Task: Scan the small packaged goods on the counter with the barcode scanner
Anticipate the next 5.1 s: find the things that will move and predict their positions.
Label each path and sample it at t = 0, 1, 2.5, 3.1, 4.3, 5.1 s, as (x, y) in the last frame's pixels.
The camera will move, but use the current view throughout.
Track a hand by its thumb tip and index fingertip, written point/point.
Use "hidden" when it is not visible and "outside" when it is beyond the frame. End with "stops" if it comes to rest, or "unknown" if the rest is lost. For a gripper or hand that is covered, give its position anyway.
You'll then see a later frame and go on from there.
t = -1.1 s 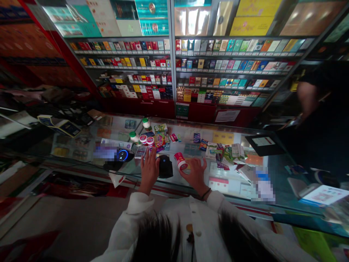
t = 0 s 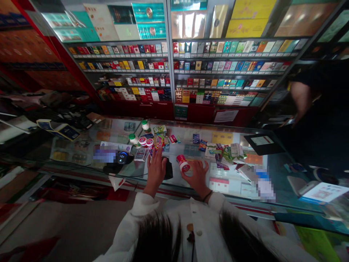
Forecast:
red gum bottle with white lid: (183, 164) (220, 150) stops
left hand: (164, 159)/(162, 148) (210, 159)/(212, 150) (169, 141)/(168, 133) (178, 144)/(177, 136) (153, 143)/(153, 138) (161, 146)/(160, 142)
right hand: (183, 170)/(187, 163) (219, 154)/(223, 148) (191, 148)/(195, 139) (203, 154)/(208, 143) (183, 150)/(182, 142) (170, 144)/(169, 136)

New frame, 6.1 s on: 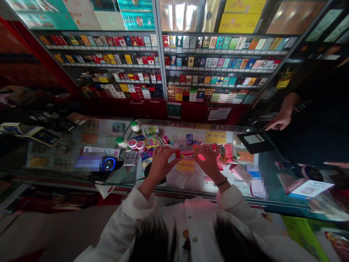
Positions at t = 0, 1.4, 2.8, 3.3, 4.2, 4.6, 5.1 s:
red candy box: (187, 155) (194, 170) (192, 169) (183, 166) (196, 156) (223, 157) (223, 152)
left hand: (180, 159)/(178, 151) (184, 168)/(188, 160) (171, 164)/(171, 150) (146, 164)/(146, 152) (163, 165)/(163, 152) (208, 171)/(213, 159) (217, 166)/(222, 157)
right hand: (193, 154)/(192, 153) (199, 180)/(192, 156) (194, 183)/(192, 158) (183, 177)/(184, 158) (194, 165)/(200, 149) (222, 162)/(228, 149) (223, 159)/(225, 146)

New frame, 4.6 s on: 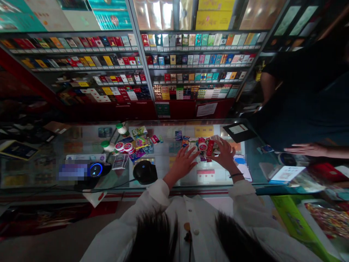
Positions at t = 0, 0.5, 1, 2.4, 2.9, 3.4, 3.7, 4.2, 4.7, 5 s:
red gum bottle with white lid: (128, 148) (128, 148) (128, 148) (125, 148) (130, 140) (148, 138) (153, 140) (160, 147) (163, 159) (163, 159)
left hand: (196, 163)/(199, 152) (205, 158)/(209, 149) (198, 154)/(201, 143) (128, 152)/(129, 143) (130, 146)/(130, 135) (143, 144)/(144, 132) (147, 145)/(149, 133) (150, 148)/(154, 136) (140, 145)/(142, 137) (140, 145)/(142, 137)
right hand: (209, 154)/(214, 141) (210, 151)/(212, 138) (205, 150)/(208, 134) (139, 152)/(135, 141) (143, 146)/(145, 132) (155, 140)/(155, 144) (163, 136)/(161, 148) (165, 152)/(166, 147) (166, 165)/(168, 157) (164, 164)/(167, 157)

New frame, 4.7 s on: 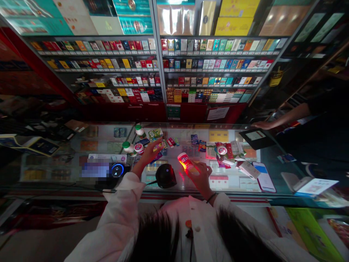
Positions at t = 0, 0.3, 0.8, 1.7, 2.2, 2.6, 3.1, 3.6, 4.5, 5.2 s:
red gum bottle with white lid: (185, 162) (186, 162) (213, 149) stops
purple gum pack: (156, 157) (156, 157) (156, 157) (156, 157) (156, 156) (158, 155) (170, 146) (180, 148) (181, 149) (216, 140)
left hand: (163, 147)/(163, 139) (162, 147)/(163, 139) (164, 147)/(163, 139) (157, 148)/(156, 141) (154, 161)/(153, 154) (156, 160)/(154, 152) (166, 152)/(165, 141) (173, 149)/(173, 149) (174, 144)/(173, 150) (157, 153)/(157, 146)
right hand: (188, 169)/(190, 161) (187, 168)/(189, 160) (213, 153)/(217, 147) (210, 152)/(215, 145) (183, 152)/(185, 141) (168, 156)/(166, 144) (176, 148)/(176, 141) (187, 145)/(186, 151) (188, 144)/(186, 153) (216, 139)/(219, 139)

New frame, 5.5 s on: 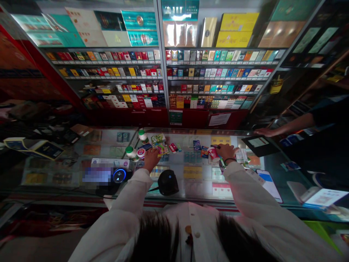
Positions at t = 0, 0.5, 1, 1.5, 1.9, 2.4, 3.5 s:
green gum stick pack: hidden hidden hidden (167, 156) (176, 155) (178, 153) (192, 150)
left hand: (160, 157)/(160, 151) (159, 157)/(162, 155) (157, 163)/(164, 160) (163, 159)/(168, 154) (170, 159)/(172, 153) (175, 156)/(176, 150) (187, 152)/(187, 147)
right hand: (216, 147)/(218, 147) (194, 153)/(190, 145) (174, 161)/(166, 157) (178, 162)/(175, 161) (181, 158)/(180, 155) (184, 155)/(183, 152) (197, 151)/(195, 146)

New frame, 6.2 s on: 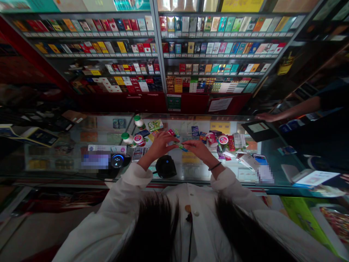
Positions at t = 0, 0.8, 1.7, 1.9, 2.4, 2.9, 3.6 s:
green gum stick pack: (182, 146) (219, 145) (220, 147) hidden hidden hidden hidden
yellow and pink candy packet: (162, 142) (162, 142) (162, 139) (164, 138) (181, 137) (185, 140) (181, 149)
left hand: (178, 147)/(179, 142) (165, 139)/(164, 133) (167, 146)/(159, 139) (168, 144)/(161, 139) (181, 149)/(183, 129) (177, 138)/(178, 136) (180, 144)/(183, 143)
right hand: (183, 147)/(180, 145) (221, 141)/(220, 138) (225, 149)/(222, 140) (221, 146)/(220, 138) (189, 141)/(187, 135) (194, 140)/(194, 133) (185, 157)/(182, 151)

